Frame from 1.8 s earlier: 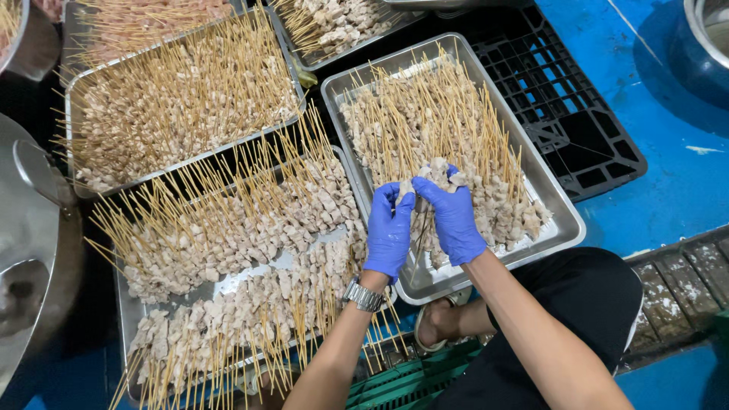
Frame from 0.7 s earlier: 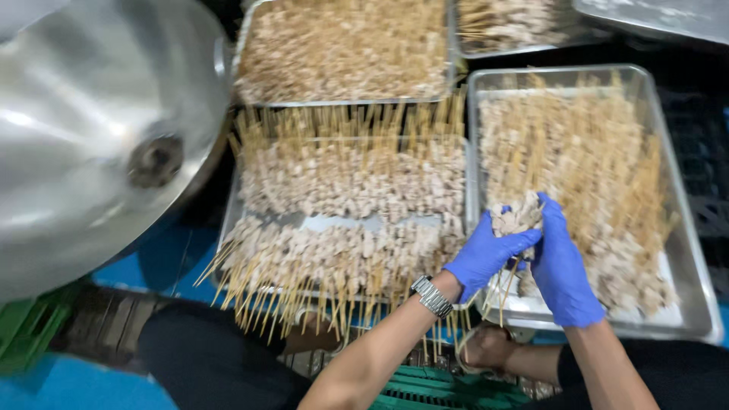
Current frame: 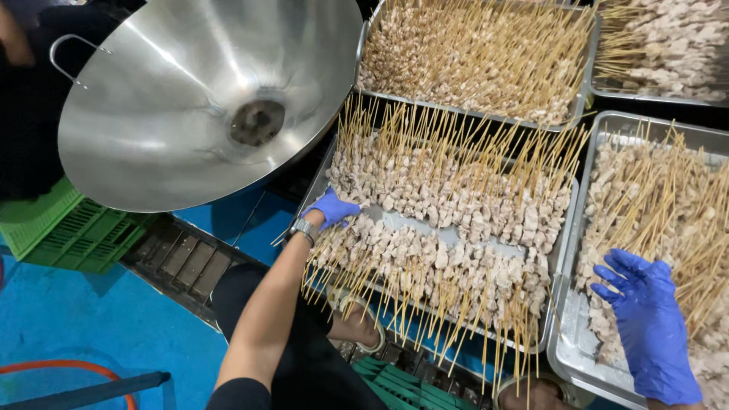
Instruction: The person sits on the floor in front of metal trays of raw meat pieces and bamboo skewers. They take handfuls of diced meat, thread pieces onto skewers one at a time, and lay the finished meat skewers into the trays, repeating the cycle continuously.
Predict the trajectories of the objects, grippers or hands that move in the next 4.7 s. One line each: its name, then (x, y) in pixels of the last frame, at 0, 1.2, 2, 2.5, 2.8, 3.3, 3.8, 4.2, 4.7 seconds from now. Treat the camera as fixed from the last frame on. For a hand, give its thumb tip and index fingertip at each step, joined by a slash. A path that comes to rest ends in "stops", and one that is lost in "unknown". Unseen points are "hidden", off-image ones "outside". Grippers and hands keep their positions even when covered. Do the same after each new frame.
left hand: (367, 208)/(353, 192) (338, 197)/(343, 185) (364, 193)/(352, 188) (342, 195)/(341, 195) (338, 203)/(334, 196) (337, 197)/(335, 196) (357, 194)/(352, 190) (373, 220)/(372, 215) (355, 197)/(344, 188)
right hand: (664, 267)/(621, 256) (634, 265)/(599, 263) (621, 272)/(591, 268) (614, 272)/(587, 267) (608, 271)/(585, 266) (600, 272)/(578, 267) (596, 277)/(576, 269) (591, 274)/(571, 267) (604, 270)/(582, 261)

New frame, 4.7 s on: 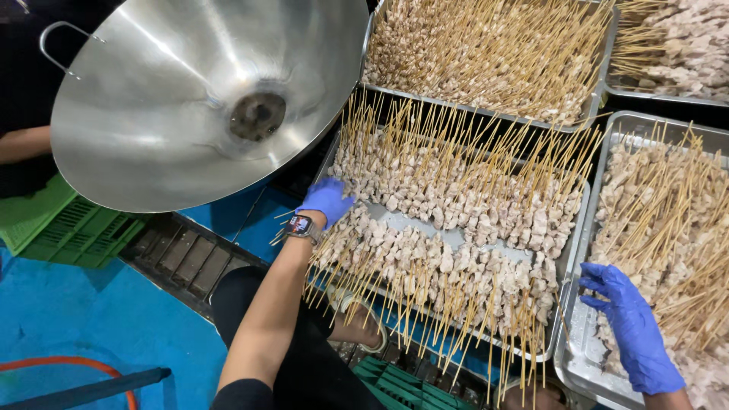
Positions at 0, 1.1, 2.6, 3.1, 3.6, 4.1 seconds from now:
bunch of raw meat skewers: hidden (631, 334) (649, 342) (651, 345) (655, 349) (663, 357)
left hand: (358, 195)/(347, 184) (346, 238)/(346, 210) (326, 211)/(324, 192) (327, 207)/(325, 189) (328, 208)/(322, 193) (332, 214)/(331, 196)
right hand: (612, 276)/(589, 266) (690, 299)/(726, 297) (686, 295)/(694, 303) (695, 304)/(701, 312) (698, 320)/(699, 321) (688, 339)/(676, 333)

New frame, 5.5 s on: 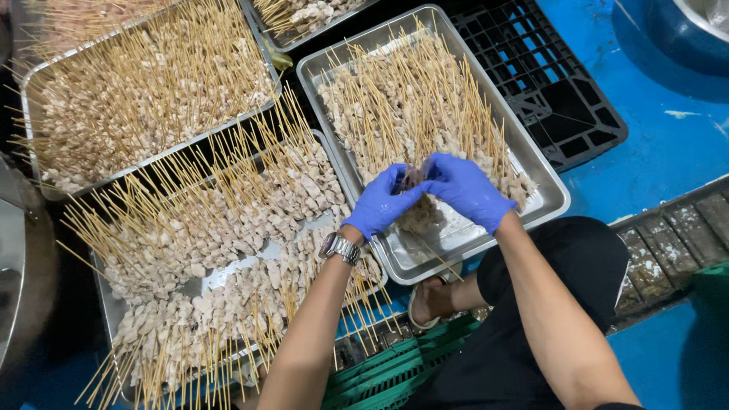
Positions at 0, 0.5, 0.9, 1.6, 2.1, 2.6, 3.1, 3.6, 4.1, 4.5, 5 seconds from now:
bunch of raw meat skewers: (419, 203) (408, 209) (410, 198) (415, 198) (415, 197) (397, 186) (377, 172) (363, 174) (380, 177) (386, 187) (411, 194)
single skewer with a small meat piece: (431, 251) (431, 251) (431, 251) (431, 251) (431, 251) (431, 251) (442, 236) (466, 226) (537, 188) (533, 164) (543, 149)
left hand: (421, 192)/(413, 181) (410, 186)/(404, 177) (366, 166)/(378, 164) (420, 189)/(420, 160) (415, 186)/(415, 181) (377, 154)/(390, 167) (345, 140)/(357, 150) (330, 148)/(345, 157) (365, 155)/(375, 159) (381, 164)/(390, 159) (411, 168)/(412, 172)
right hand: (422, 187)/(424, 177) (403, 191)/(413, 183) (427, 182)/(434, 175) (429, 171)/(425, 161) (419, 169)/(416, 162) (430, 187)/(425, 180) (433, 212)/(430, 210) (456, 215)/(451, 206) (534, 164)/(541, 164) (507, 167)/(508, 165) (440, 197)/(433, 173)

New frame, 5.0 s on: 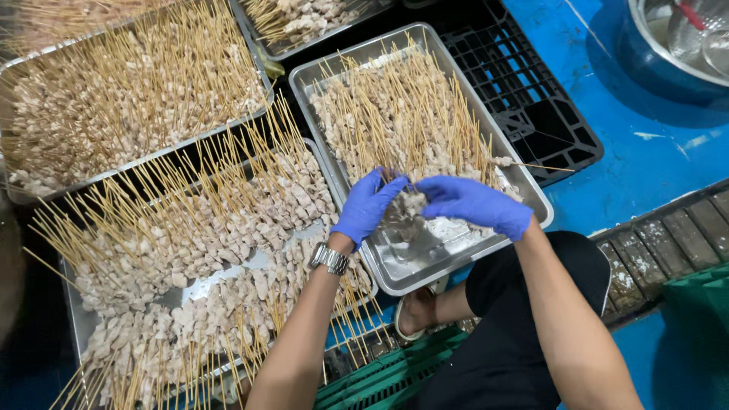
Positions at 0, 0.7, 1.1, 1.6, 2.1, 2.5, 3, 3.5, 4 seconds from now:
bunch of raw meat skewers: (401, 205) (405, 201) (400, 195) (395, 200) (396, 197) (400, 193) (396, 189) (394, 187) (385, 189)
left hand: (402, 180)/(402, 183) (399, 180)/(386, 172) (403, 186)/(402, 176) (405, 192)/(403, 188) (391, 190)/(378, 168) (395, 179)/(398, 163) (388, 175)/(377, 160) (383, 184)/(369, 168) (378, 184)/(360, 173)
right hand: (430, 209)/(422, 185) (425, 193)/(420, 184) (424, 175)/(419, 170) (405, 193)/(399, 185) (410, 185)/(410, 186) (415, 175)/(415, 175) (419, 172)/(412, 166) (420, 157)/(412, 151) (433, 153)/(410, 149)

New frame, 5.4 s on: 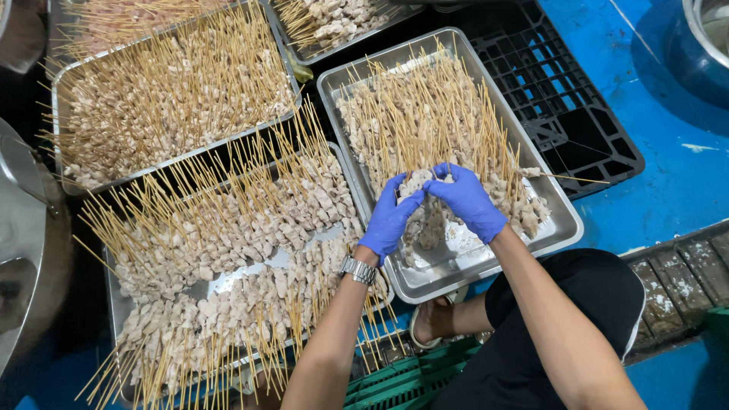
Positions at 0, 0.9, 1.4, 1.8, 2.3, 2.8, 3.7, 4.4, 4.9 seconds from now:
bunch of raw meat skewers: (419, 191) (410, 200) (377, 182) (281, 180) (46, 323) (30, 342) (103, 294) (322, 234) (335, 254)
small bunch of raw meat skewers: (429, 232) (429, 232) (412, 239) (409, 228) (435, 227) (259, 253) (259, 283) hidden hidden
left hand: (421, 195)/(410, 174) (401, 196)/(392, 182) (360, 175)/(359, 170) (257, 175)/(275, 151) outside/(28, 295) outside (54, 313)/(72, 275) (310, 257)/(324, 234) (328, 272)/(332, 249)
right hand: (429, 185)/(429, 179) (434, 175)/(431, 176) (397, 233)/(398, 231) (403, 209)/(399, 210) (442, 221)/(442, 215) (268, 250)/(266, 240) (249, 269)/(238, 259) (330, 246)/(327, 221) (356, 258)/(356, 247)

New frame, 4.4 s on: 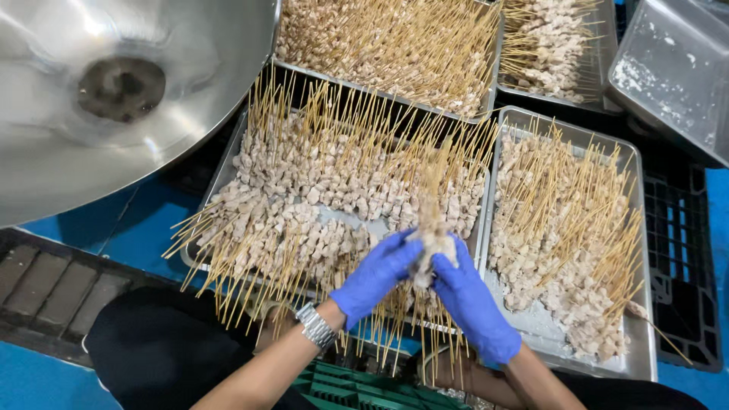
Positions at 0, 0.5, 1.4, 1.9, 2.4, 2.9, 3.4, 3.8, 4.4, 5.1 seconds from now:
bunch of raw meat skewers: (432, 237) (418, 259) (420, 261) (421, 256) (424, 251) (420, 251) (415, 248) (417, 251) (396, 250) (420, 254)
left hand: (415, 250)/(425, 236) (415, 272)/(419, 253) (412, 269)/(428, 256) (420, 286)/(409, 230) (421, 288)/(409, 241) (409, 275)/(403, 248) (401, 279)/(406, 258) (408, 281)/(418, 267) (382, 249)/(397, 235) (410, 273)/(407, 251)
right hand: (438, 253)/(436, 228) (430, 276)/(433, 265) (432, 257)/(427, 251) (425, 273)/(433, 252) (424, 274)/(436, 252) (432, 272)/(429, 257) (421, 270)/(421, 254) (412, 282)/(420, 258) (428, 270)/(429, 265) (424, 271)/(426, 261)

